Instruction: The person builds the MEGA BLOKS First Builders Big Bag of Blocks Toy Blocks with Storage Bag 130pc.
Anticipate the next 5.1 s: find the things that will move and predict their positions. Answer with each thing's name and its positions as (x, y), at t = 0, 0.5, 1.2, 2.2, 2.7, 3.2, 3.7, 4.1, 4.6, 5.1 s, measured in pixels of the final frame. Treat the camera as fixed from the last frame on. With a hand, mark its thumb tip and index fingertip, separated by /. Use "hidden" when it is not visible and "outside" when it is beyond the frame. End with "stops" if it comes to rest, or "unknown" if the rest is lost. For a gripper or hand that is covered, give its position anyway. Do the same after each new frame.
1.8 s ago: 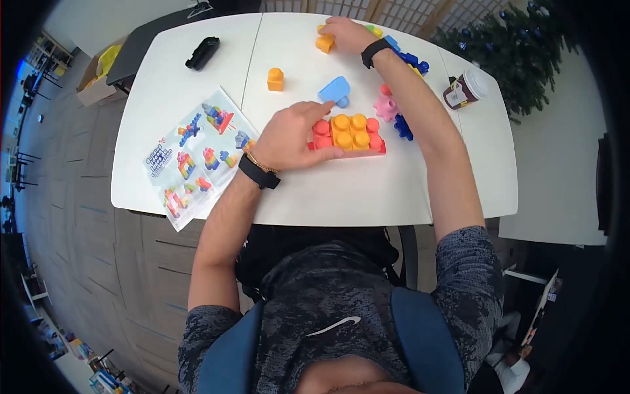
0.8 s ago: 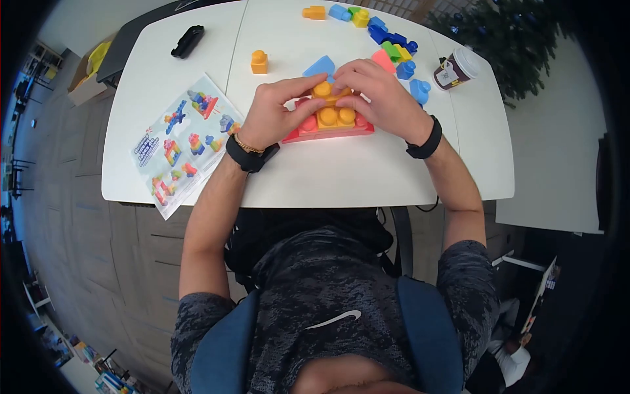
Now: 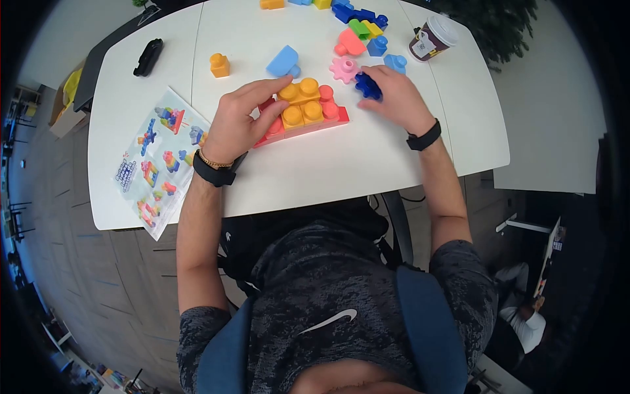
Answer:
dark blue gear: (367, 86) (375, 86) (346, 156) (319, 172) (320, 179) (308, 166) (323, 159) (328, 148) stops
light blue rounded block with axle: (283, 62) (283, 62) (283, 62) (283, 62) (284, 58) (356, 48) (362, 138) (355, 159) (350, 159) (348, 153)
light blue sloped block: (396, 63) (396, 63) (396, 63) (376, 74) stops
left hand: (283, 103)/(290, 77) (279, 101)/(284, 74) (327, 162)/(324, 133) (316, 174)/(321, 155) (317, 184)/(323, 158) (298, 176)/(298, 159) (312, 174)/(304, 161) (322, 160)/(316, 152) (324, 159)/(307, 143) (323, 157)/(309, 129)
right hand: (366, 92)/(367, 64) (374, 76)/(368, 77) (348, 166)/(345, 142) (378, 70)/(368, 52) (295, 71)/(276, 55) (367, 12)/(328, 39) (381, 114)/(347, 115) (380, 124)/(337, 135) (359, 152)/(346, 131) (337, 169)/(354, 129)

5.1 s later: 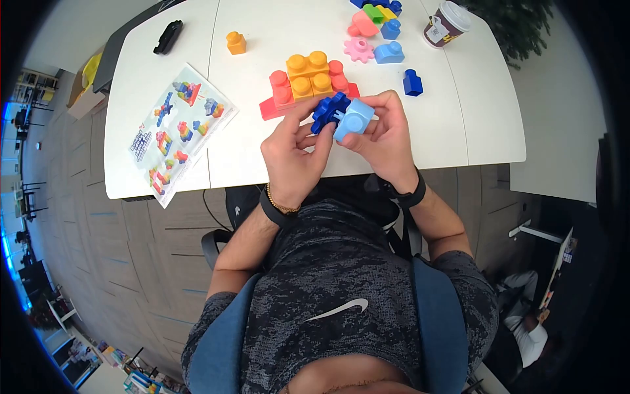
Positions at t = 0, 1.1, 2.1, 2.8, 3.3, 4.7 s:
dark blue gear: (330, 111) (337, 115) (320, 137) (295, 95) (292, 81) (287, 80)
light blue rounded block with axle: (353, 120) (359, 125) (319, 114) (294, 78) (297, 63) (283, 63)
left hand: (329, 124)/(315, 95) (328, 134)/(329, 105) (321, 148)/(313, 103) (287, 106)/(290, 63) (281, 95)/(288, 50) (308, 133)/(308, 138)
right hand: (341, 134)/(361, 99) (347, 132)/(362, 106) (335, 120)/(318, 107) (333, 98)/(333, 71) (333, 79)/(331, 61) (351, 28)/(354, 9)

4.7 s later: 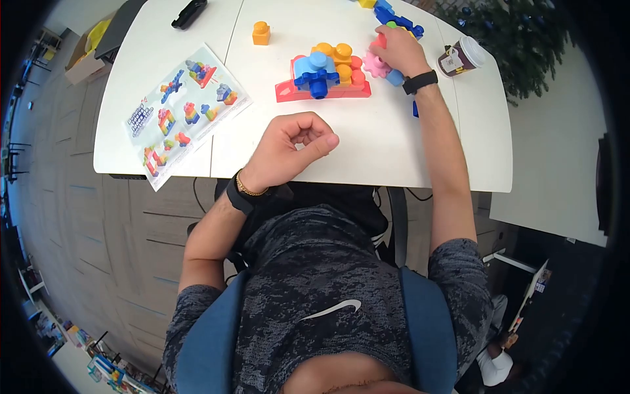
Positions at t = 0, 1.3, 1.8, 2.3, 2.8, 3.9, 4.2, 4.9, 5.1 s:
coral rounded block with axle: (380, 41) (332, 123) (333, 124) (331, 125) (328, 123) (334, 118) (336, 119) (339, 128) (350, 136)
pink gear: (375, 64) (375, 64) (377, 63) (407, 71) (350, 135) (354, 133) (356, 133) (350, 145) (357, 155)
left hand: (331, 138)/(328, 142) (328, 138)/(328, 111) (326, 136)/(329, 112) (326, 136)/(327, 109) (328, 141)/(317, 105) (325, 141)/(321, 102) (324, 141)/(323, 104) (344, 159)/(332, 110) (348, 165)/(342, 112)
right hand: (375, 43)/(381, 26) (387, 60)/(385, 46) (378, 67)/(380, 56) (411, 72)/(398, 63) (353, 148)/(362, 128) (356, 144)/(365, 127) (355, 145)/(363, 129) (354, 159)/(365, 133) (358, 167)/(355, 118)

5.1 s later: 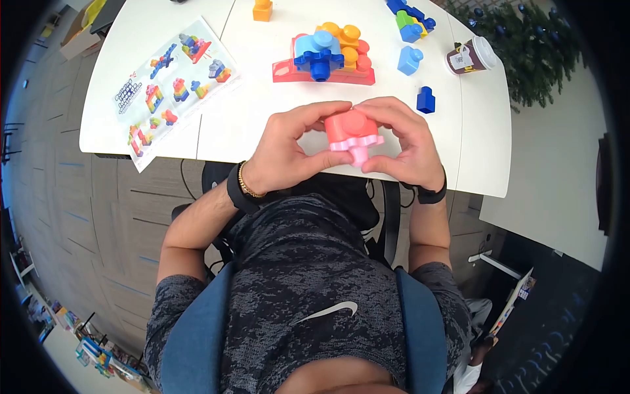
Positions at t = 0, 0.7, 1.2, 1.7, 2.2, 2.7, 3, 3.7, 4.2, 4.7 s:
coral rounded block with axle: (350, 125) (369, 41) (346, 44) (350, 43) (368, 50) stops
pink gear: (356, 146) (371, 60) (350, 63) (352, 62) (370, 69) stops
orange single-stud block: (262, 10) (262, 10) (262, 10) (262, 10) (262, 10) (263, 9) (264, 16) (312, 12) (314, 30) (312, 36)
orange single-stud block: hidden hidden hidden hidden outside outside outside (375, 21) (370, 31) (373, 43)
left hand: (346, 157)/(345, 98) (331, 168)/(327, 115) (320, 173)/(325, 124) (317, 134)/(306, 116) outside (267, 10)/outside (261, 14)/outside (312, 16)/outside (310, 29)/(318, 15) (308, 29)/(313, 24)
right hand: (358, 160)/(360, 107) (383, 61)/(379, 31) (364, 59)/(355, 32) (368, 60)/(357, 30) (409, 5)/outside outside outside (373, 35)/(367, 13) (372, 38)/(367, 25) (373, 51)/(366, 35)

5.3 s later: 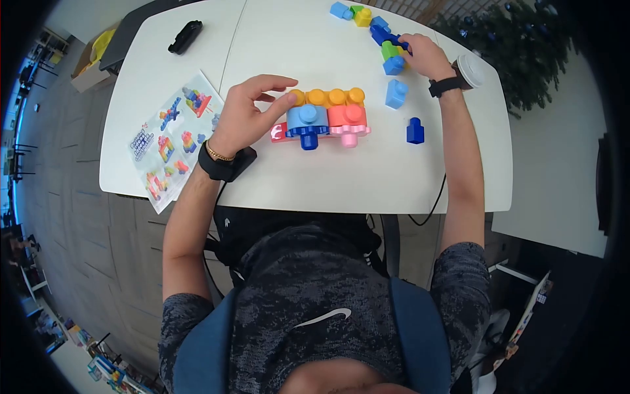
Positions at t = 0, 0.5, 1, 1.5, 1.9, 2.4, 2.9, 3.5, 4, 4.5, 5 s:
yellow single-stud block: (404, 52) (406, 67) (360, 24) (310, 57) (263, 98) (363, 76) (361, 91) (362, 97) stops
yellow single-stud block: (363, 17) (363, 17) (342, 27) (302, 50) (264, 88) (275, 80) (297, 89) stops
dark blue single-stud block: (414, 50) (414, 50) (414, 50) (414, 50) (414, 50) (414, 50) (414, 50) (400, 42) (381, 58) (356, 68) (342, 84)
dark blue single-stud block: (396, 40) (396, 40) (396, 40) (396, 40) (396, 40) (396, 40) (396, 40) (388, 42) (352, 42) (324, 69) (322, 90)
left hand: (294, 96)/(297, 81) (253, 119)/(254, 109) (258, 137)/(250, 123) (279, 94)/(266, 68) (280, 90)/(274, 58) (283, 90)/(275, 66) (298, 103)/(294, 79) (266, 146)/(258, 114) (293, 67)/(286, 33) (325, 75)/(329, 46) (324, 96)/(328, 77)
right hand: (405, 51)/(401, 39) (405, 60)/(410, 52) (356, 21)/(363, 11) (319, 59)/(316, 38) (292, 99)/(272, 67) (364, 80)/(365, 56) (360, 100)/(359, 79) (398, 47)/(401, 32) (356, 62)/(356, 37) (348, 82)/(337, 37) (339, 97)/(326, 73)

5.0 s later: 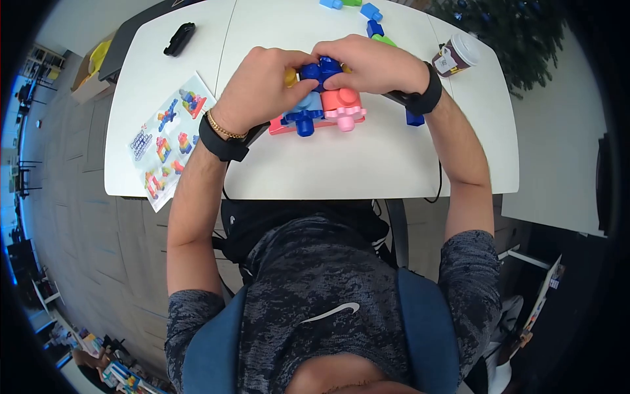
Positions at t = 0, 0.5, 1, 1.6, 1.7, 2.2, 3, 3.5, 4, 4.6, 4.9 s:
dark blue single-stud block: (375, 30) (375, 30) (374, 31) (406, 17) (412, 24) (416, 121) (305, 68) (315, 64) stops
dark blue single-stud block: (414, 117) (414, 117) (414, 117) (414, 117) (414, 117) (424, 130) (359, 64) (335, 63) (341, 63) stops
green single-stud block: (384, 40) (384, 40) (384, 40) (384, 40) (384, 40) (384, 40) (384, 40) (384, 40) (395, 48) outside outside
green single-stud block: (352, 2) (352, 2) (352, 2) (352, 2) (352, 2) (352, 2) (352, 2) (352, 2) (352, 2) (352, 2) outside
left hand: (311, 81)/(314, 61) (309, 81)/(311, 61) (274, 123)/(265, 96) (266, 130)/(264, 110) (263, 133)/(260, 113) (264, 170)/(267, 168) (310, 85)/(296, 51) (317, 77)/(305, 49) (237, 101)/(242, 84) (254, 119)/(253, 98) (246, 113)/(249, 99)
right hand: (328, 81)/(313, 58) (324, 78)/(312, 52) (365, 21)/(376, 14) (388, 16)/(402, 17) (391, 21)/(407, 20) (410, 131)/(420, 122) (317, 101)/(343, 37) (323, 79)/(331, 52) (397, 46)/(391, 36) outside (354, 0)/outside

